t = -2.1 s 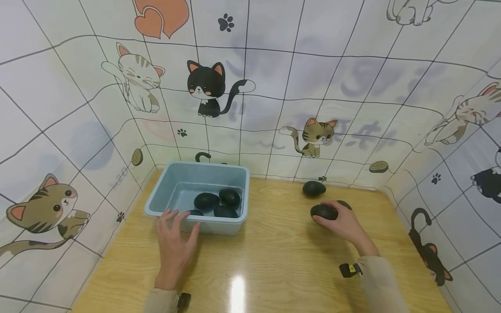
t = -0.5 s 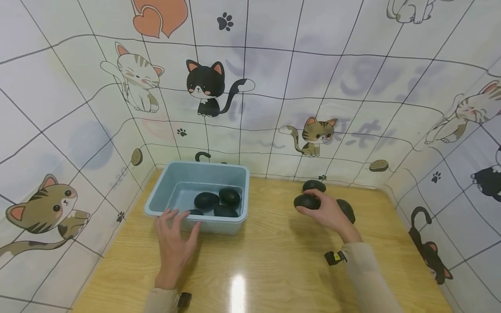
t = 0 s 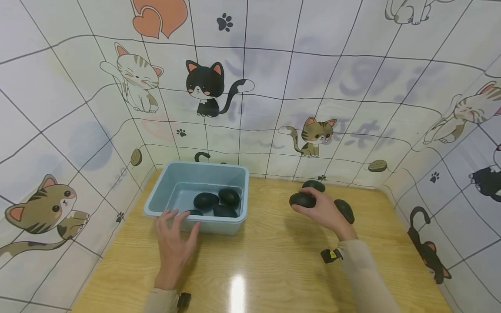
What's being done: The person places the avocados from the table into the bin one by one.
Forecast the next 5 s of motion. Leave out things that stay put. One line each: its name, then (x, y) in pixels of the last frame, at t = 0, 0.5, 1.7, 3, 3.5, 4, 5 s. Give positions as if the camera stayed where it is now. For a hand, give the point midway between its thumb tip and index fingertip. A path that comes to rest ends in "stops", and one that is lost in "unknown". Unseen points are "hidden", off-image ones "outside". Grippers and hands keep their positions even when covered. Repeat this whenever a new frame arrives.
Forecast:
dark green avocado: (303, 201) (301, 200) (296, 198) (282, 193) (272, 192) (264, 190) (248, 188)
right hand: (299, 198) (297, 196) (292, 195) (278, 191) (269, 189) (259, 190) (244, 188)

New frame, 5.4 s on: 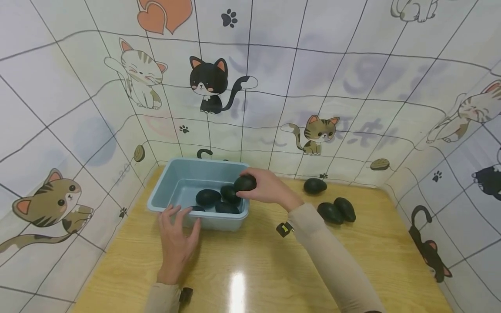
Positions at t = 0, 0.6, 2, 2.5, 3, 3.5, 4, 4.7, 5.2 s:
dark green avocado: (245, 184) (237, 181) (219, 202) stops
right hand: (241, 186) (234, 183) (224, 177) (233, 178) (244, 179) (248, 181) (254, 181) (255, 181) (258, 181)

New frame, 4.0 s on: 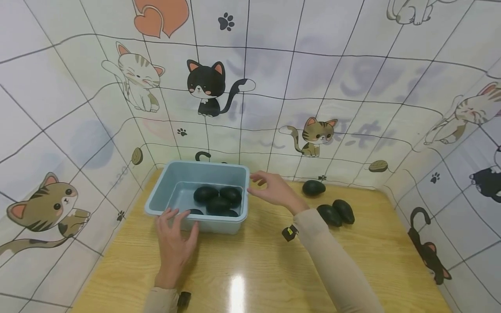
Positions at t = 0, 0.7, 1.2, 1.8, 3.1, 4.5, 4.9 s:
right hand: (252, 184) (253, 183) (256, 184) (260, 185) (272, 193) (297, 201) (308, 205)

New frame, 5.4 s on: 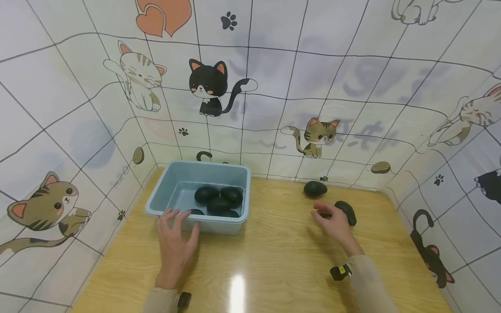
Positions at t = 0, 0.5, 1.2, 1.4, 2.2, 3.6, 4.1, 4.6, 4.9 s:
dark green avocado: (328, 216) (328, 216) (330, 217) (329, 217) (328, 218) (329, 211) (327, 209) (325, 206) (322, 204)
right hand: (317, 209) (328, 210) (334, 214) (333, 214) (331, 215) (331, 209) (328, 207) (326, 204) (324, 202)

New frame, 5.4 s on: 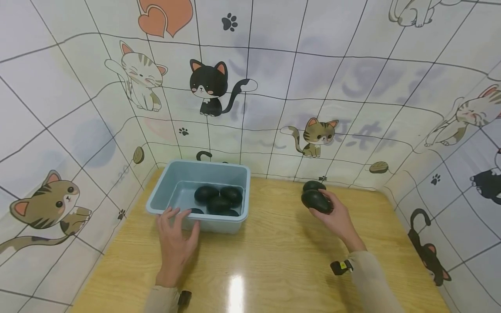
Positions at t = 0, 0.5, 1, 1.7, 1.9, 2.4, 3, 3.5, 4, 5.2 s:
dark green avocado: (317, 201) (311, 198) (304, 196) (293, 193) (293, 192) (290, 193) (284, 193) (279, 192) (271, 191) (253, 190)
right hand: (318, 200) (313, 197) (305, 196) (294, 193) (294, 192) (292, 193) (285, 193) (280, 192) (273, 191) (254, 191)

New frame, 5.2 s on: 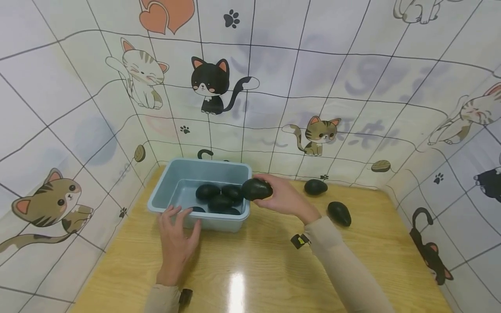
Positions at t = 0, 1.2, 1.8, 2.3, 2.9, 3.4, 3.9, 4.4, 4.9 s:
dark green avocado: (257, 190) (188, 195) stops
right hand: (256, 190) (245, 187) (251, 189) (258, 191) (266, 195) (268, 198) (271, 197) (275, 200) (279, 203)

